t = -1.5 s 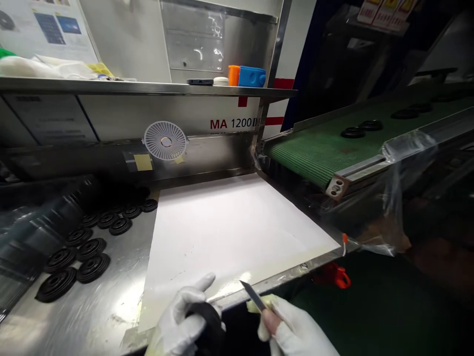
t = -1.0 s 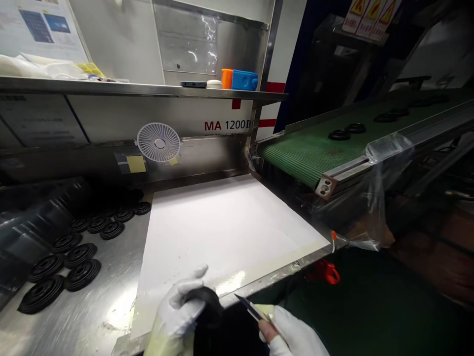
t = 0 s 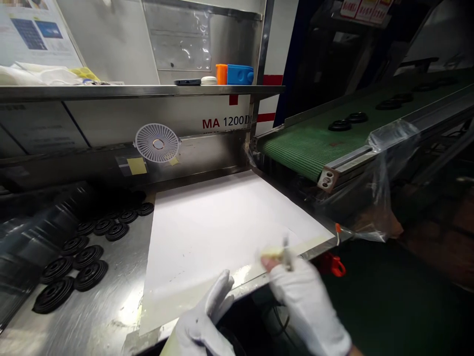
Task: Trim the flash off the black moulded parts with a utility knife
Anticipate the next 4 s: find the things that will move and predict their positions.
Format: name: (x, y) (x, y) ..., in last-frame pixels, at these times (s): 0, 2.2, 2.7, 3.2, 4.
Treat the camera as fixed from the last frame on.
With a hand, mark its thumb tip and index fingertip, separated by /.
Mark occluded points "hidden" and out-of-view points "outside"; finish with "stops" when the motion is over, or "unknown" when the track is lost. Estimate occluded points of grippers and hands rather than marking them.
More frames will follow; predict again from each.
utility knife: (285, 255) hidden (212, 324) (238, 303) (297, 295)
black moulded disc: hidden (186, 313) (192, 323) (199, 314) (203, 321)
left hand: outside (190, 300)/(180, 284) (204, 302)/(198, 297) (188, 287)/(197, 287) (202, 341)/(198, 283)

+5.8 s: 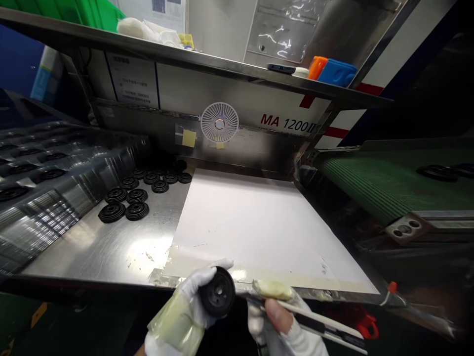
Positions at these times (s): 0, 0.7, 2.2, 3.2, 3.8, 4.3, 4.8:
utility knife: (304, 318) (291, 309) (264, 301) (271, 306) (287, 301) (269, 310) (276, 321)
black moulded disc: (217, 292) (214, 300) (213, 328) (214, 325) (213, 294) (212, 310) (211, 315)
left hand: (214, 269)/(228, 260) (203, 262)/(226, 265) (212, 276)/(235, 332) (211, 275)/(237, 341) (220, 294)/(230, 283) (231, 309)/(240, 294) (230, 315)/(236, 308)
right hand: (261, 293)/(247, 278) (246, 294)/(246, 286) (228, 305)/(232, 338) (227, 309)/(231, 340) (252, 288)/(248, 290) (235, 299)/(238, 302) (230, 316)/(239, 316)

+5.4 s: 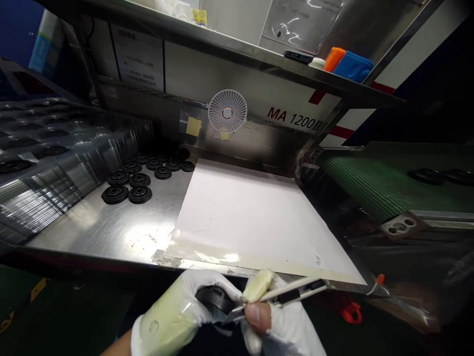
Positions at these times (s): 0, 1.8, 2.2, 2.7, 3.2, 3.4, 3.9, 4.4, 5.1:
utility knife: (280, 296) hidden hidden hidden hidden outside (261, 234) (233, 230) (225, 232)
black moulded disc: (215, 301) (155, 187) stops
black moulded disc: (427, 176) hidden hidden hidden hidden outside (204, 251) (200, 227) (207, 227)

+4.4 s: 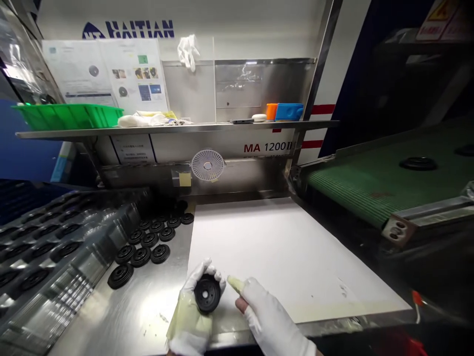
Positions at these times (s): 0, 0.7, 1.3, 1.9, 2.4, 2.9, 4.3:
utility knife: (237, 290) (230, 295) (226, 309) (226, 297) (222, 305) (218, 307) (225, 310)
right hand: (240, 303)/(231, 293) (234, 294)/(232, 308) (229, 306)/(229, 324) (230, 298)/(231, 309) (225, 305)/(222, 312) (223, 308)/(221, 317) (230, 315)/(226, 321)

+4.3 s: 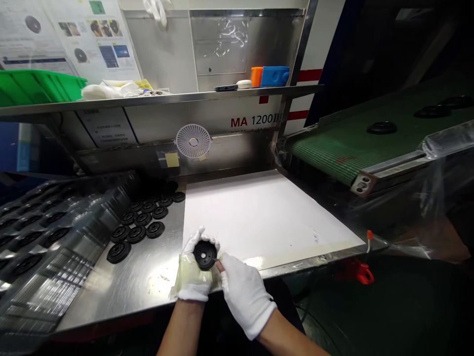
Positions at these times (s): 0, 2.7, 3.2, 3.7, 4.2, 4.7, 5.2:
utility knife: (218, 262) hidden hidden (255, 200) (230, 247) (220, 245) (210, 258)
black moulded disc: (205, 255) (189, 251) (164, 249) (140, 248) stops
black moulded disc: (382, 128) hidden hidden (255, 213) (199, 265) (204, 253) (202, 244)
left hand: (203, 233)/(202, 230) (176, 225)/(183, 222) (159, 240)/(154, 232) (180, 219)/(180, 216) (195, 250)/(194, 235) (206, 230)/(204, 230) (204, 231)/(196, 220)

